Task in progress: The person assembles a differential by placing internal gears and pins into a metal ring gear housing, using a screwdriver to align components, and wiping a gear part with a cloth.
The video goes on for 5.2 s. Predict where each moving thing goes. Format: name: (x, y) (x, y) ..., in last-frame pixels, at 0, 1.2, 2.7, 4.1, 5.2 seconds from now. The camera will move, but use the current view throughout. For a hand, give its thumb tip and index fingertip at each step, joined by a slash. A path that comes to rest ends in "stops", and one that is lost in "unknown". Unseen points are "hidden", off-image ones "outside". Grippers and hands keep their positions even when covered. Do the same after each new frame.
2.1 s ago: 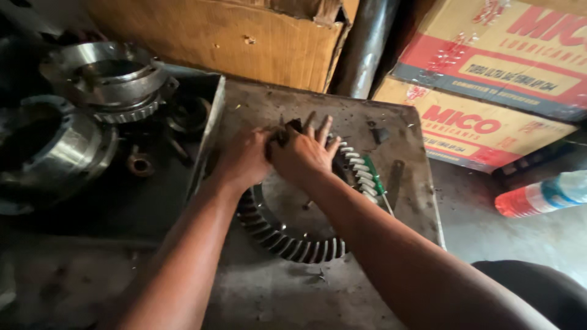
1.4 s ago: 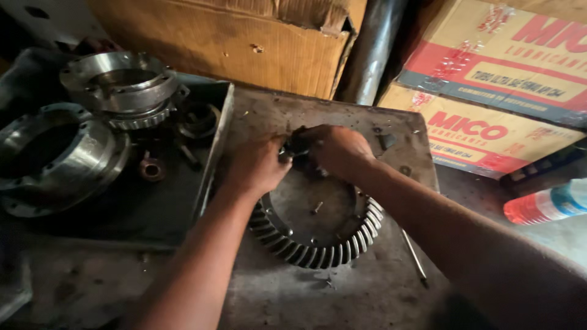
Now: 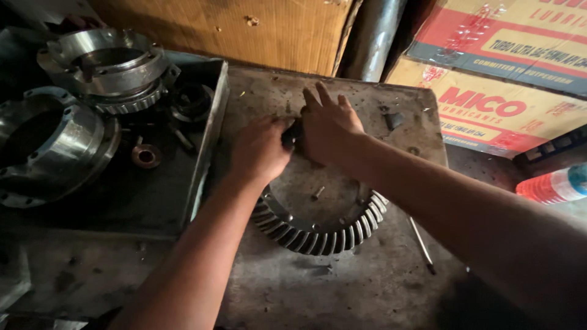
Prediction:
dark greasy cloth: (293, 134) (297, 128) (315, 122) (297, 146) (309, 144)
left hand: (290, 139)/(291, 122) (292, 137)/(292, 119) (289, 136)/(289, 120) (300, 157)/(298, 134) (288, 159)/(295, 126)
right hand: (302, 142)/(306, 113) (314, 145)/(315, 121) (320, 147)/(325, 129) (308, 154)/(301, 134) (309, 159)/(315, 126)

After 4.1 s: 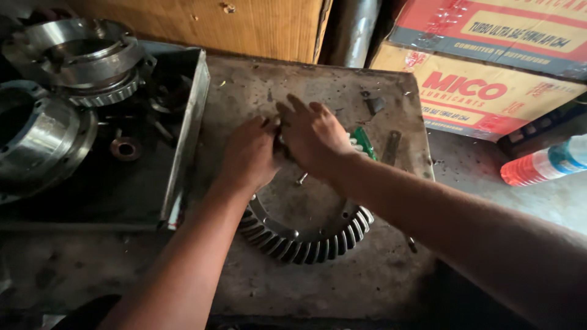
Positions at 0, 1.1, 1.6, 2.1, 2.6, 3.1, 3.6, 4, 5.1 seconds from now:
dark greasy cloth: (280, 136) (292, 133) (292, 126) (288, 128) (281, 136) (283, 136) (295, 143) (316, 123) (303, 131)
left hand: (283, 147)/(280, 123) (271, 149)/(277, 115) (278, 143)/(280, 119) (276, 142)/(277, 123) (278, 145)/(275, 128) (285, 142)/(276, 127) (278, 149)/(278, 121) (283, 147)/(273, 119) (300, 154)/(290, 123)
right hand: (291, 143)/(284, 123) (292, 148)/(297, 115) (275, 138)/(292, 121) (279, 141)/(291, 118) (304, 146)/(294, 127) (307, 151)/(303, 132) (299, 142)/(294, 128) (314, 117)/(318, 101) (311, 126)/(304, 114)

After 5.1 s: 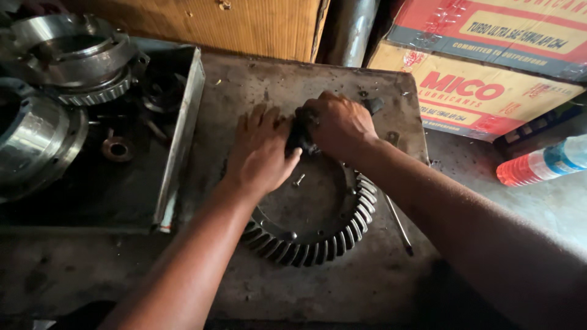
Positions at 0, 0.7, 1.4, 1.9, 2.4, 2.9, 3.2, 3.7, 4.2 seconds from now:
dark greasy cloth: (303, 131) (302, 136) (308, 134) (299, 142) (325, 131) (339, 121) (346, 101) (296, 102) (304, 155)
left hand: (300, 154)/(290, 123) (295, 152)/(285, 113) (295, 149)/(286, 116) (294, 151)/(288, 118) (292, 148)/(285, 116) (288, 146)/(276, 118) (275, 135)/(257, 108) (302, 106)/(288, 81) (300, 172)/(287, 170)
right hand: (310, 126)/(304, 113) (302, 132)/(299, 121) (312, 123)/(311, 112) (310, 143)/(301, 122) (325, 123)/(324, 109) (336, 103)/(344, 89) (353, 77)/(363, 71) (313, 84)/(308, 89) (333, 92)/(326, 94)

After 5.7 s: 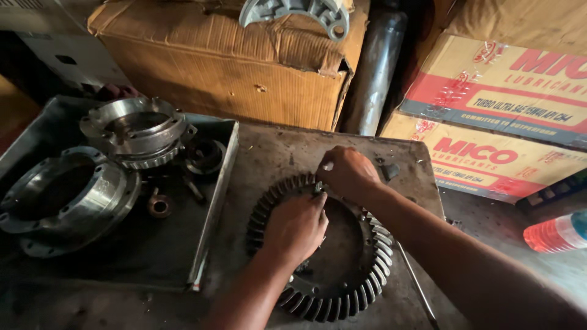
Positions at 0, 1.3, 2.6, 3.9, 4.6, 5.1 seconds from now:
dark greasy cloth: (318, 189) (302, 249) (337, 186) (291, 189) (282, 227) (275, 254)
left hand: (323, 209)/(320, 199) (312, 211)/(304, 177) (300, 193)/(284, 171) (268, 172)/(271, 165) (265, 164)/(271, 170) (282, 168)/(277, 163)
right hand: (317, 172)/(323, 166) (314, 212)/(311, 179) (351, 146)/(348, 144) (306, 213)/(298, 200) (283, 245)/(283, 232) (274, 266)/(273, 240)

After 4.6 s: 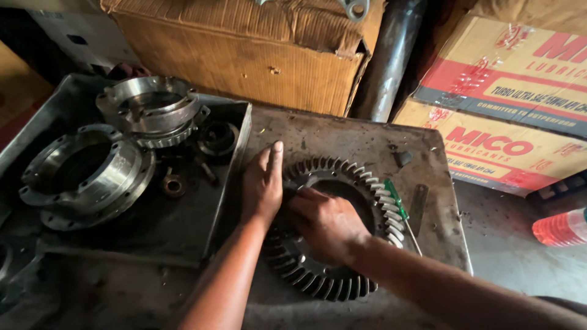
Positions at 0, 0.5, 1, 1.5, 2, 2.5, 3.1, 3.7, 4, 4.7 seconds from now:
dark greasy cloth: (292, 209) (284, 234) (296, 241) (327, 261) (325, 264) (331, 215) stops
left hand: (276, 147)/(281, 155) (292, 152)/(287, 147) (301, 159)/(289, 154) (308, 164)/(291, 156) (308, 165)/(292, 157) (310, 170)/(294, 160) stops
right hand: (292, 227)/(292, 215) (282, 247)/(282, 221) (290, 243)/(285, 229) (306, 254)/(305, 245) (326, 255)/(309, 238) (305, 260)/(306, 246) (297, 252)/(301, 252) (296, 248)/(304, 259) (300, 268)/(304, 254) (287, 242)/(314, 259)

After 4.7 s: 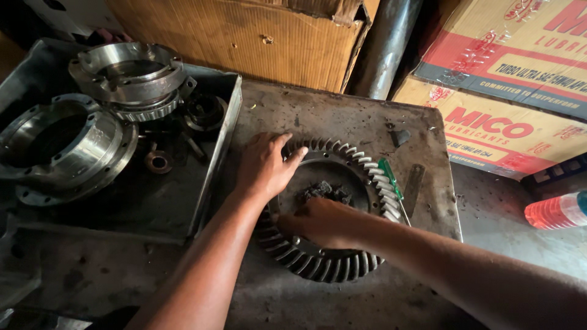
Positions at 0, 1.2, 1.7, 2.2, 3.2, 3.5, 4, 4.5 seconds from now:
small steel bolt: (295, 240) (314, 188) hidden hidden hidden hidden (292, 205) (300, 211)
left hand: (305, 148)/(288, 134) (302, 146)/(285, 132) (298, 142)/(283, 129) (300, 144)/(284, 131) (297, 141)/(285, 132) (297, 141)/(284, 130) (295, 136)/(281, 129) (285, 122)/(282, 122)
right hand: (276, 219)/(304, 237) (297, 194)/(305, 196) (276, 201)/(281, 220) (275, 206)/(287, 231) (283, 219)/(282, 222) (275, 210)/(284, 207) (274, 210)/(280, 190) (272, 211)/(277, 195)

